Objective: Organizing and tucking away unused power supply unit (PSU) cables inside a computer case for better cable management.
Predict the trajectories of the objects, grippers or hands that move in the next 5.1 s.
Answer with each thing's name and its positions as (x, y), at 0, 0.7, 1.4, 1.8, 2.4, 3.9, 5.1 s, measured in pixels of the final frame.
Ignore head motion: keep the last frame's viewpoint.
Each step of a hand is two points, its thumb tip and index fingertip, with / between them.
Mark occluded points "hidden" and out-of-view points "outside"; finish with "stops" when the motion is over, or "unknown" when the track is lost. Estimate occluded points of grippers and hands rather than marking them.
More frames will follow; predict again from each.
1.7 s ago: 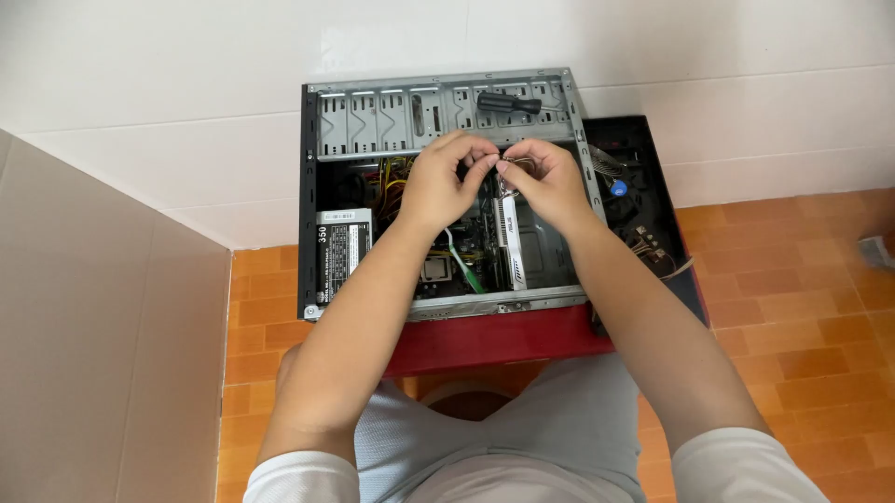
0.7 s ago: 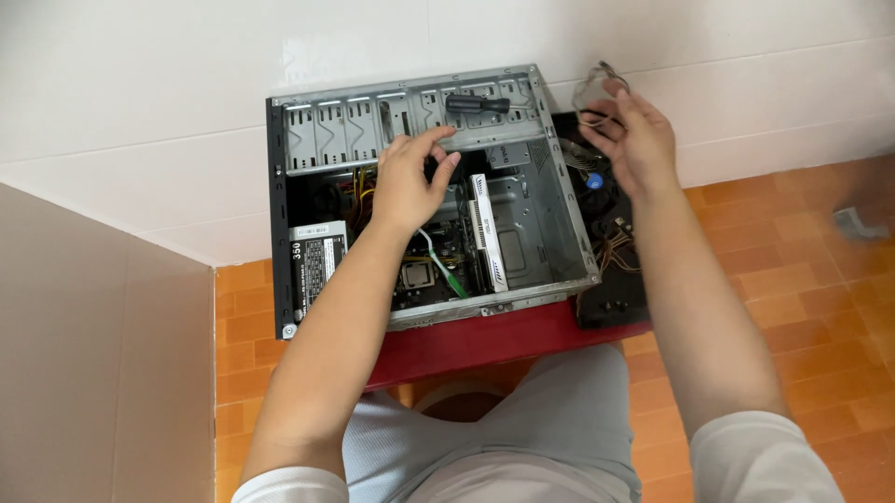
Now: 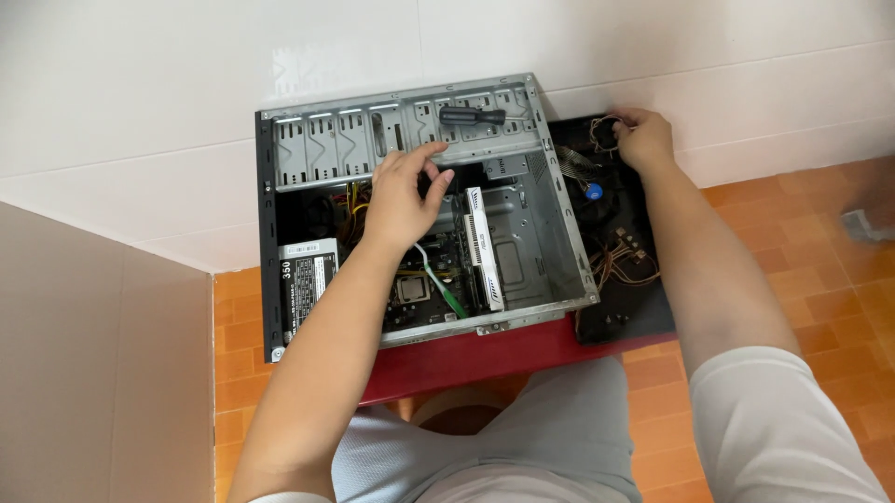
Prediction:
round wire fan grille: (578, 163) (578, 163) (578, 163) (569, 161) (574, 133) (619, 205) (621, 210)
left hand: (448, 175)/(444, 149) (451, 177)/(447, 151) (450, 175)/(447, 153) (452, 177)/(452, 159) (450, 174)/(453, 163) stops
right hand: (617, 124)/(614, 113) (603, 120)/(597, 104) (605, 118)/(605, 113) (564, 177)/(581, 162) (571, 140)/(586, 143) (646, 226)/(648, 218) (636, 263)/(645, 252)

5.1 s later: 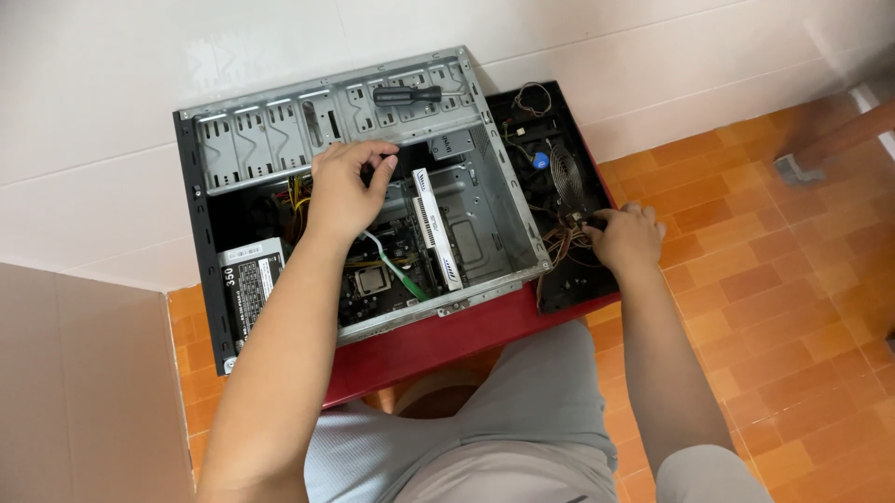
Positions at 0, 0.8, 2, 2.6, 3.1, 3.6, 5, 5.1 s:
front-panel port board with multicolored ribbon cables: (568, 238) (576, 240) (504, 158) (448, 211) (431, 224) (464, 236) (485, 238) (485, 238)
left hand: (391, 160)/(396, 154) (394, 161)/(397, 153) (448, 261)/(440, 216) (440, 256)/(430, 267) (380, 325)/(391, 319) (359, 373)/(401, 345) (341, 437)/(337, 420) (342, 451)/(345, 455)
right hand: (590, 228)/(598, 216) (613, 245)/(615, 215) (609, 107)/(611, 79) (502, 139)/(492, 120) (499, 131)/(485, 122) (510, 124)/(500, 118) (525, 126)/(515, 114) (525, 125)/(514, 116)

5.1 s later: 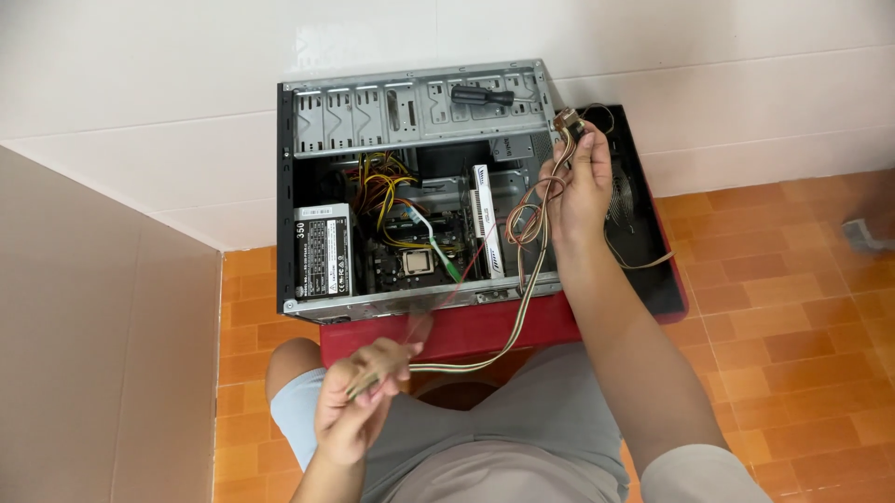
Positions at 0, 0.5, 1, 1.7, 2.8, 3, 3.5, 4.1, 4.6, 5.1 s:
front-panel port board with multicolored ribbon cables: (534, 231) (521, 229) (525, 232) (498, 221) (479, 215) (475, 217) (461, 213) (452, 221) (452, 221) (461, 224)
left hand: (377, 392)/(381, 393) (256, 368)/(277, 367) (350, 333)/(366, 332) (407, 308)/(413, 282) (467, 205)/(458, 204) (446, 200)/(448, 197) (410, 178)/(412, 205) (416, 186)/(415, 218) (410, 190)/(410, 217) (454, 207)/(452, 201)
right hand: (587, 136)/(577, 127) (606, 138)/(599, 131) (587, 136)/(577, 124) (534, 149)/(528, 138) (530, 156)/(525, 148) (529, 155)/(523, 146) (530, 155)/(526, 146) (497, 179)/(486, 149) (500, 176)/(487, 152) (502, 173)/(489, 148)

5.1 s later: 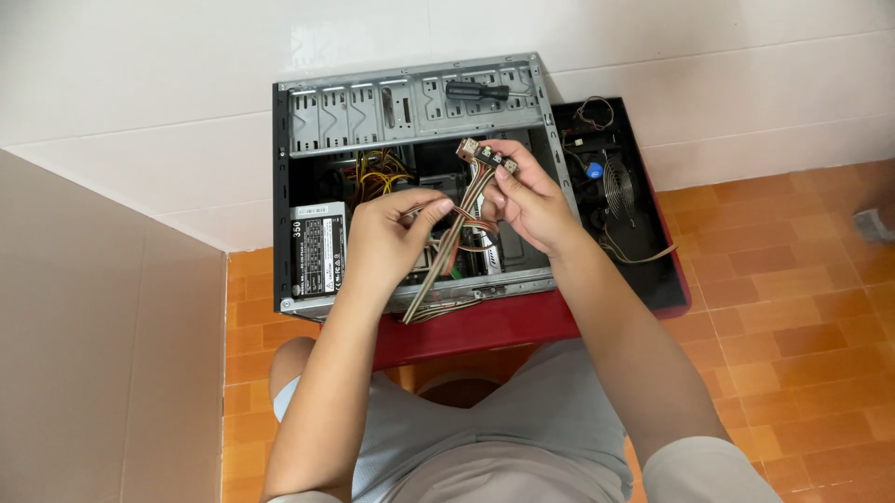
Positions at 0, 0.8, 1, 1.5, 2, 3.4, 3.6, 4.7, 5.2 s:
front-panel port board with multicolored ribbon cables: (459, 221) (457, 219) (462, 223) (496, 245) (507, 243) (480, 385) (465, 382) (367, 370) (487, 386)
left hand: (450, 204)/(449, 198) (428, 199)/(422, 204) (375, 190)/(392, 193) (311, 232)/(314, 211) (239, 348)/(232, 345) (420, 363)/(463, 322) (410, 355)/(448, 317) unknown
right hand: (500, 169)/(486, 144) (506, 169)/(491, 143) (510, 165)/(495, 141) (571, 135)/(559, 118) (602, 131)/(596, 114) (470, 367)/(448, 294) (455, 375)/(453, 293) (641, 372)/(631, 380) (837, 441)/(833, 436)

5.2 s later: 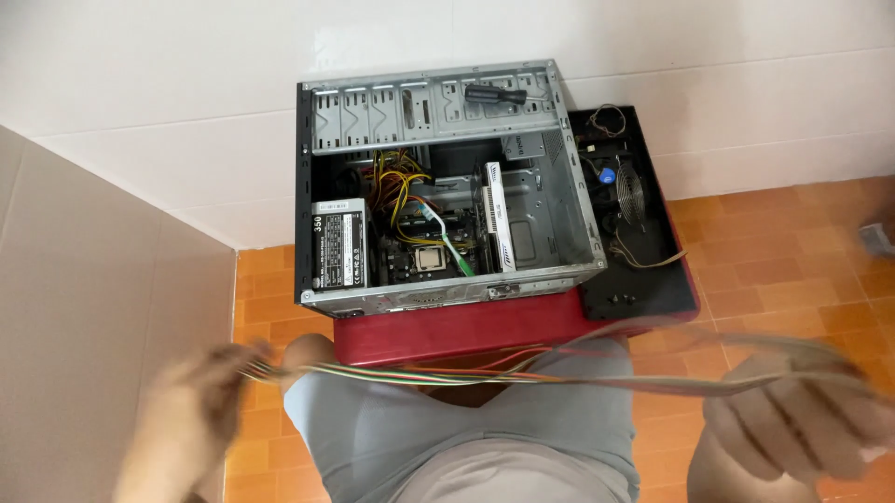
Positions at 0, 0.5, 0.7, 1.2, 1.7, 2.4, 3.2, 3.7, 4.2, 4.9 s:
front-panel port board with multicolored ribbon cables: (503, 374) (531, 383) (537, 376) (485, 420) (531, 374) (528, 309) (536, 284) (499, 360) (540, 293) (513, 317)
left hand: (241, 374)/(267, 347) (448, 429)/(460, 382) (463, 427)/(451, 306) (474, 372)/(487, 365) (444, 356)/(444, 375) (461, 363)/(449, 360) (436, 366)/(432, 367) (454, 387)/(450, 368) (480, 295)/(498, 289) (477, 361)/(469, 359)
right hand: (851, 429)/(845, 427) (648, 407)/(597, 419) (595, 416)/(598, 452) (530, 501)/outside (684, 398)/(694, 487) (577, 274)/(544, 287) (663, 231)/(629, 186) (495, 415)/(511, 359) (625, 316)/(597, 366) (498, 320)/(486, 316)

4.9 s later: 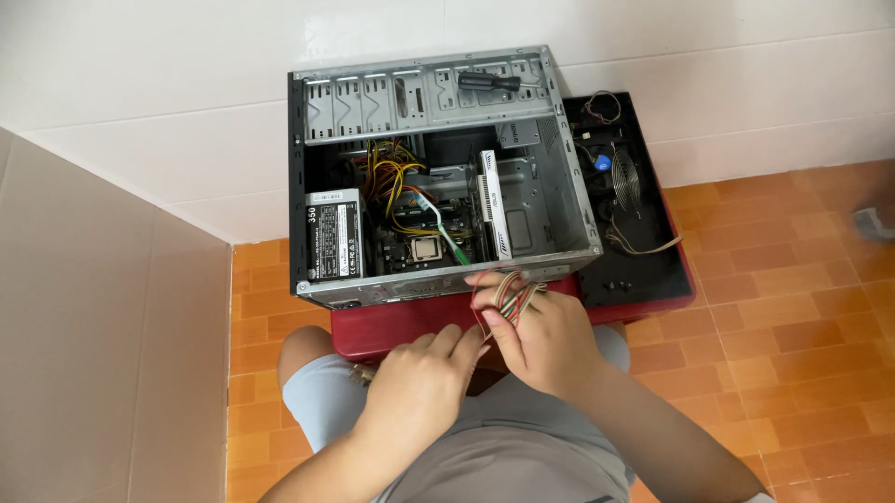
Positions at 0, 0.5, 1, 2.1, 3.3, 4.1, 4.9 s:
front-panel port board with multicolored ribbon cables: (508, 307) (544, 282) (526, 271) (547, 268) (526, 307) (517, 325) (496, 316)
left hand: (472, 352)/(464, 350) (473, 342)/(482, 291) (453, 326)/(448, 324) (445, 328)/(461, 300) (501, 317)/(521, 296) (516, 388)/(517, 339) (492, 349)/(503, 318)
right hand: (493, 311)/(481, 307) (592, 244)/(545, 220) (581, 254)/(538, 248) (593, 279)/(556, 297) (577, 312)/(572, 343) (541, 271)/(520, 304) (511, 291)/(467, 257)

